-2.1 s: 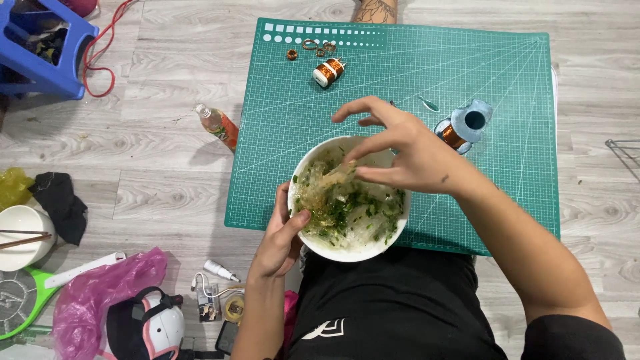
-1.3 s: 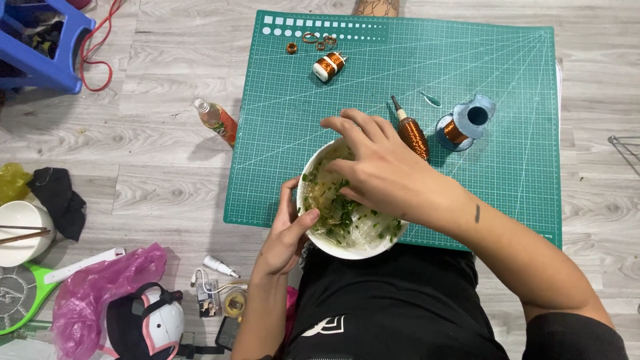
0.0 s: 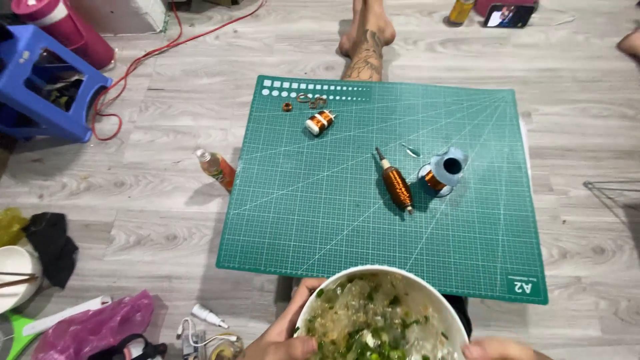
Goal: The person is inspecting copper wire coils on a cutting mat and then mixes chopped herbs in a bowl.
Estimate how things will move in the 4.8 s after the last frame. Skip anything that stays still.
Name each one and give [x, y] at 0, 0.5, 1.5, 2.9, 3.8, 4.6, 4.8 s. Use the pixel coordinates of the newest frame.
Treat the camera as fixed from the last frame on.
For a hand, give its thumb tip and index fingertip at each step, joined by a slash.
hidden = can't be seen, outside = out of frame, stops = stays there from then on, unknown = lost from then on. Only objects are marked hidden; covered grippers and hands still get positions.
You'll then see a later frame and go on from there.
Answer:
white bowl of noodles and herbs: [380, 328] [371, 321] [328, 302] [174, 248] [184, 245] [232, 250] [232, 250]
left hand: [316, 347]/[335, 283] [307, 343]/[328, 275] [271, 317]/[265, 261] [159, 273]/[159, 275] [161, 275]/[172, 267] [181, 212]/[198, 216] [280, 202]/[305, 180]
right hand: [458, 359]/[461, 348] outside [379, 343]/[377, 331] outside outside [470, 335]/[483, 347] [469, 312]/[461, 315]

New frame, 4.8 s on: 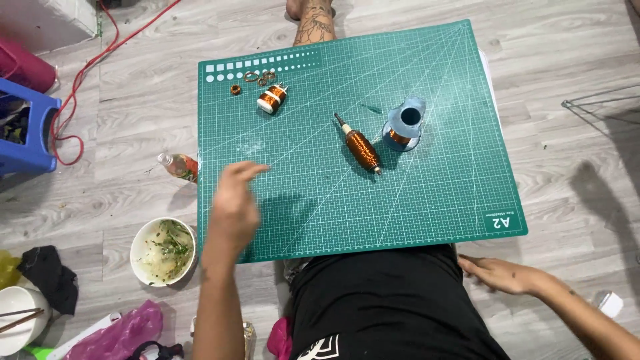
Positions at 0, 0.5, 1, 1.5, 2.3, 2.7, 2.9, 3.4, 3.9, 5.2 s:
long copper coil wound on a rod: [361, 150] [361, 150] [367, 157] [366, 155] [364, 151] [362, 152] [352, 149] [298, 95] [142, 69] [327, 94]
blue spool of copper wire: [404, 126] [404, 126] [404, 126] [404, 126] [404, 126] [401, 124] [395, 126] [418, 138] [434, 130] [461, 137]
left hand: [244, 191]/[263, 164] [350, 162]/[378, 148] [358, 159]/[375, 143] [363, 163]/[375, 140] [364, 169]/[373, 142] [364, 168]/[371, 143] [359, 165]/[365, 142] [310, 102]/[306, 89] [149, 61]/[158, 61] [340, 99]/[335, 91]
right hand: [463, 261]/[459, 265] [458, 257]/[454, 254] [467, 262]/[467, 268] [469, 293]/[466, 297] [500, 261]/[477, 246] [388, 147]/[387, 104] [379, 140]/[376, 96] [396, 155]/[400, 100] [410, 148]/[418, 86] [352, 125]/[336, 113]

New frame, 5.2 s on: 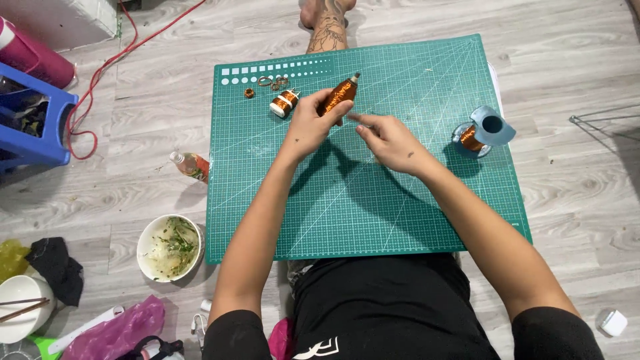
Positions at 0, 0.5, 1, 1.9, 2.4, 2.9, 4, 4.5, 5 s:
long copper coil wound on a rod: [340, 98] [344, 125] [363, 133] [359, 124] [366, 141] [350, 113] [344, 111] [324, 94] [271, 77]
blue spool of copper wire: [482, 132] [482, 132] [482, 132] [482, 132] [482, 132] [482, 132] [482, 132] [429, 135] [437, 146]
left hand: [353, 103]/[348, 95] [340, 142]/[343, 113] [350, 144]/[356, 118] [350, 139]/[352, 117] [353, 147]/[361, 131] [341, 127]/[346, 102] [358, 124]/[347, 97] [337, 107]/[325, 88] [285, 83]/[274, 72]
right hand: [363, 128]/[347, 116] [361, 130]/[362, 133] [372, 108]/[362, 105] [372, 132]/[374, 134] [382, 105]/[371, 106] [367, 136]/[362, 136] [380, 128]/[382, 129] [414, 149]/[423, 100] [411, 153]/[425, 98]

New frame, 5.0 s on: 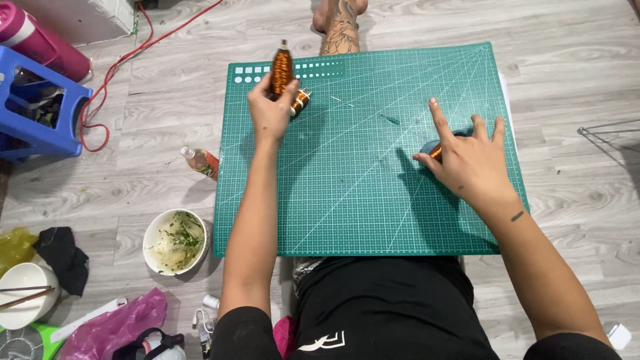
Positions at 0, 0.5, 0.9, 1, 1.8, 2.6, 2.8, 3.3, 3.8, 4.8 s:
long copper coil wound on a rod: [282, 74] [187, 71] [148, 86] [177, 74] [347, 100] [377, 145] [374, 138] [352, 124] [374, 133] [378, 147]
blue spool of copper wire: [446, 146] [448, 143] [451, 133] [450, 119] [461, 119] stops
left hand: [295, 80]/[285, 69] [206, 73]/[199, 69] [161, 78]/[156, 79] [192, 69]/[187, 67] [356, 117]/[346, 89] [358, 155]/[373, 126] [363, 147]/[373, 123] [337, 136]/[348, 112] [366, 144]/[377, 116] [366, 153]/[379, 128]
right hand: [418, 154]/[434, 99] [416, 154]/[443, 98] [422, 140]/[440, 89] [424, 125]/[440, 74] [373, 118]/[355, 103] [388, 108]/[380, 110] [383, 112]/[376, 116] [369, 135]/[364, 138] [378, 126]/[376, 119] [389, 112]/[382, 112]

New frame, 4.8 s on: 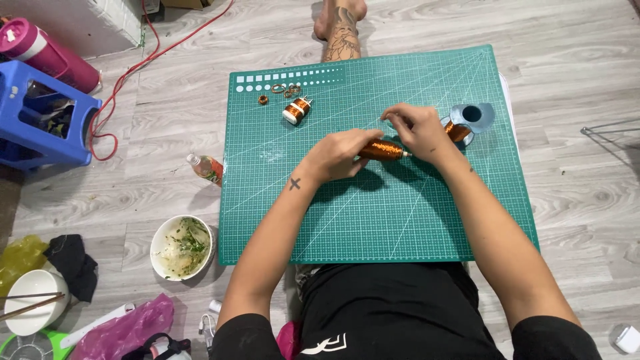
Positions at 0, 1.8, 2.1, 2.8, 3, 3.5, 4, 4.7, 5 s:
long copper coil wound on a rod: [380, 150] [364, 116] [363, 114] [356, 109] [351, 105] [310, 95] [127, 45] [353, 103] [349, 109]
blue spool of copper wire: [465, 124] [465, 124] [465, 124] [465, 124] [465, 124] [428, 149] [447, 132] [459, 135] [459, 135]
left hand: [368, 156]/[381, 132] [375, 130]/[369, 103] [374, 131]/[366, 104] [369, 125]/[358, 98] [363, 119]/[354, 98] [324, 99]/[317, 90] [154, 49]/[144, 50] [359, 121]/[354, 94] [355, 129]/[349, 102]

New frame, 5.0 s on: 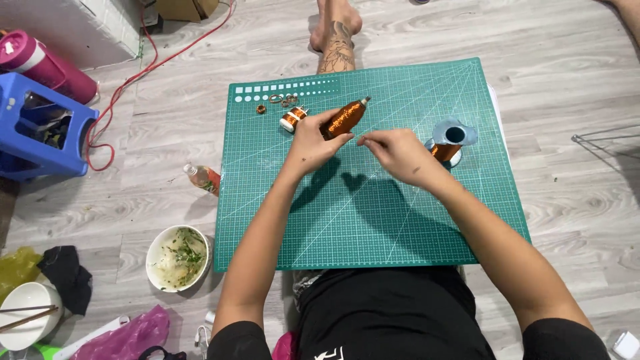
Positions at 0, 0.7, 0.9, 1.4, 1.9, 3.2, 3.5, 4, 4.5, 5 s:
long copper coil wound on a rod: [345, 119] [364, 156] [353, 138] [366, 164] [339, 132] [362, 168] [357, 166] [344, 134] [343, 124] [339, 121]
blue spool of copper wire: [449, 144] [449, 144] [449, 144] [449, 144] [449, 144] [449, 144] [449, 144] [449, 144] [449, 144] [396, 152]
left hand: [351, 138]/[345, 112] [357, 164]/[361, 139] [351, 151]/[355, 124] [351, 172]/[358, 148] [333, 150]/[329, 127] [344, 178]/[360, 145] [350, 177]/[363, 151] [347, 154]/[347, 125] [350, 142]/[342, 120] [346, 139]/[339, 120]
right hand: [369, 145]/[359, 142] [375, 128]/[363, 125] [372, 150]/[359, 147] [377, 131]/[369, 132] [359, 161]/[352, 160] [367, 147]/[366, 142] [369, 151]/[370, 149] [367, 151]/[367, 141] [345, 200]/[343, 173] [380, 168]/[376, 126]

